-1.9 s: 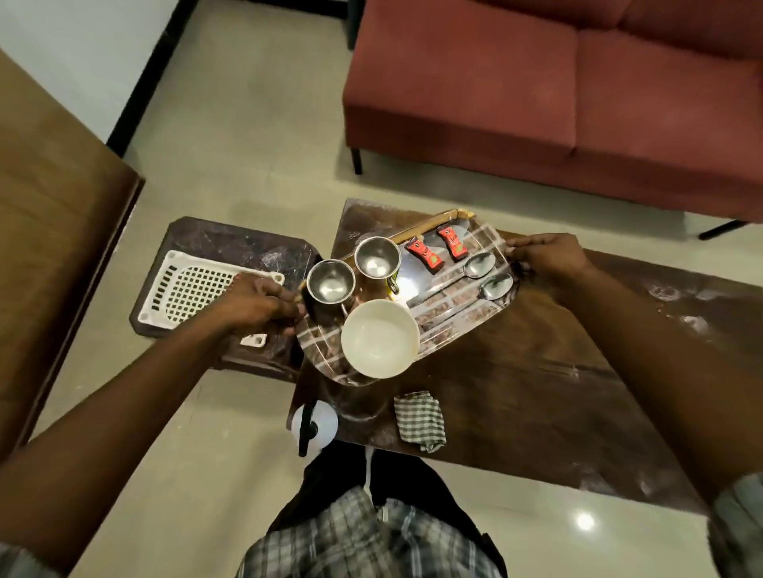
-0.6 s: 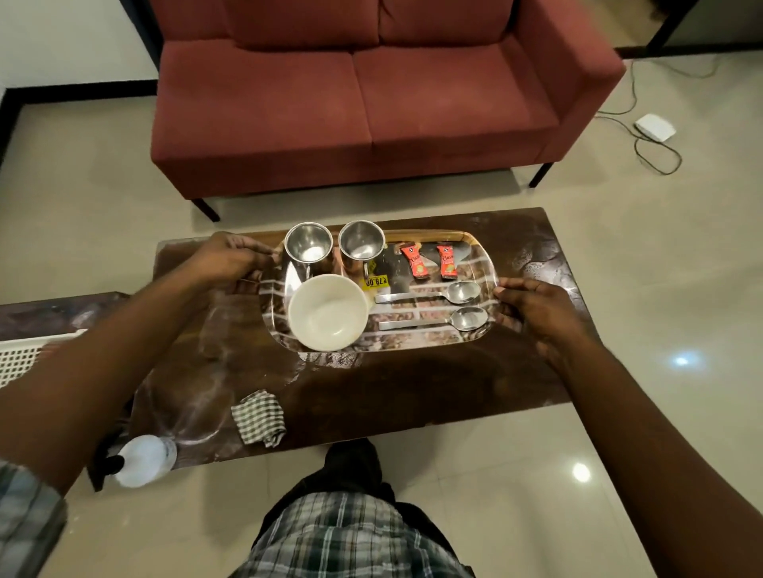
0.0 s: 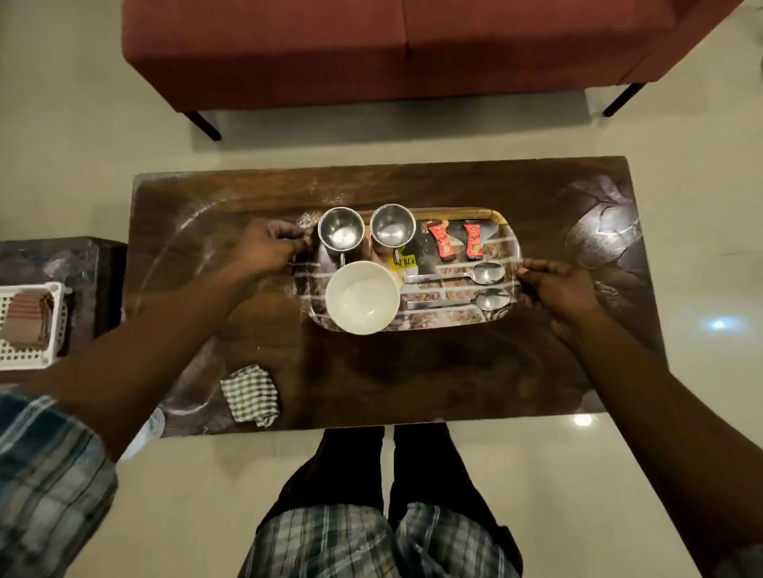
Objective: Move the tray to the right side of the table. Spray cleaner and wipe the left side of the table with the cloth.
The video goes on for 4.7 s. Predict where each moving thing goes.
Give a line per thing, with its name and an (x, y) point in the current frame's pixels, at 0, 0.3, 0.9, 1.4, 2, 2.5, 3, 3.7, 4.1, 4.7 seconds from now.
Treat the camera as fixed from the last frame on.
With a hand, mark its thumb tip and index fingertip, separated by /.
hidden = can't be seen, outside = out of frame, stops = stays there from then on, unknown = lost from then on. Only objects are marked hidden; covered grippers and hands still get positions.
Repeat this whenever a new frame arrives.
white spray bottle with black nozzle: (147, 431) (147, 431) (147, 431) (147, 431) (147, 431) (147, 431) (147, 431) (127, 425) (119, 407) (162, 328)
green and white checked cloth: (250, 396) (250, 396) (250, 396) (250, 396) (250, 396) (250, 396) (250, 396) (248, 389) (246, 389) (262, 246)
left hand: (308, 244)/(312, 241) (327, 247)/(332, 246) (336, 255)/(338, 253) (323, 248)/(325, 250) (286, 266)/(291, 264) (105, 389)/(111, 387) outside (105, 428)/(89, 395) (86, 394)/(88, 366) (148, 273)/(150, 278)
right hand: (519, 273)/(515, 268) (502, 276)/(499, 271) (488, 280)/(487, 275) (494, 277)/(495, 270) (437, 273)/(433, 263) (284, 349)/(278, 340) (152, 397)/(151, 385) (246, 426)/(232, 386) (249, 414)/(229, 380) (255, 270)/(251, 246)

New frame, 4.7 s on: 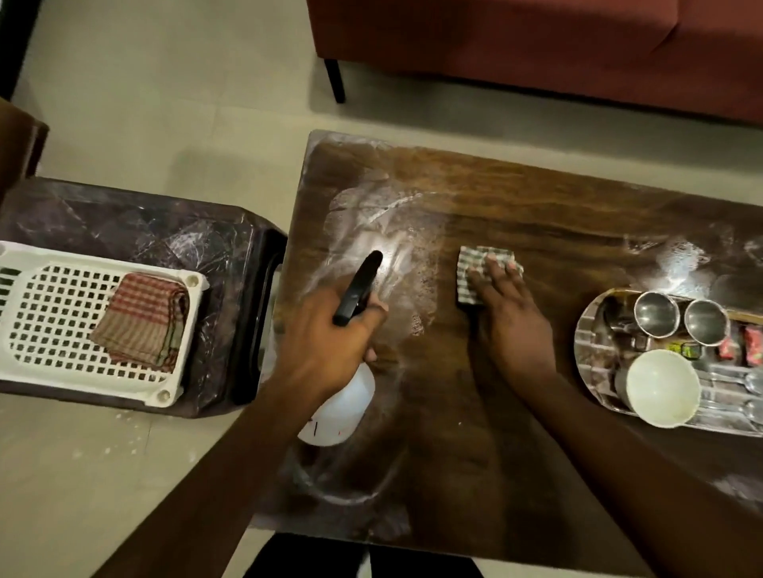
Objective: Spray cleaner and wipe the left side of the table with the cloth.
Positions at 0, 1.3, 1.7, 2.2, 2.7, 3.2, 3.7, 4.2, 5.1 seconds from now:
white spray bottle with black nozzle: (342, 375) (316, 325) (301, 338) (317, 388) (320, 433) (284, 473) (247, 547) outside outside
green and white checked cloth: (486, 275) (341, 139) (340, 146) (460, 227) (472, 241) (351, 217) (359, 356) (342, 472) (456, 520)
left hand: (377, 303)/(375, 310) (335, 256)/(332, 263) (324, 268)/(324, 278) (351, 317)/(350, 328) (354, 358)/(350, 368) (315, 395)/(312, 405) (284, 464)/(283, 469) (310, 541)/(310, 540) outside
right hand: (482, 312)/(475, 273) (330, 176)/(311, 146) (342, 194)/(319, 161) (448, 263)/(446, 225) (448, 283)/(448, 244) (351, 251)/(337, 216) (399, 388)/(367, 352) (365, 521)/(336, 491) outside/(432, 517)

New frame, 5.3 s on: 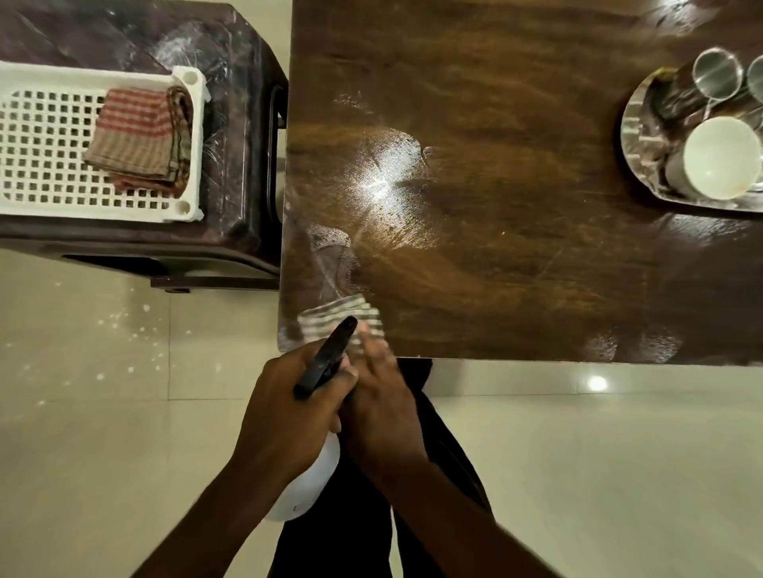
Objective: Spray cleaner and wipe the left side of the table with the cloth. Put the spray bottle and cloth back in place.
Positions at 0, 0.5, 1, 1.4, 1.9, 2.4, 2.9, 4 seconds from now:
white spray bottle with black nozzle: (306, 448) (260, 455) (237, 472) (229, 464) (209, 453) outside outside outside
green and white checked cloth: (341, 324) (355, 201) (395, 337) (371, 286) (299, 203) (252, 350) outside (120, 124)
left hand: (344, 366)/(343, 366) (286, 361)/(288, 374) (262, 367)/(266, 370) (255, 353)/(259, 355) (211, 359)/(225, 351) outside unknown
right hand: (343, 393)/(331, 350) (353, 252)/(337, 200) (446, 377)/(400, 340) (376, 333)/(347, 292) (329, 244)/(295, 211) (297, 326)/(236, 307) outside (118, 109)/(145, 89)

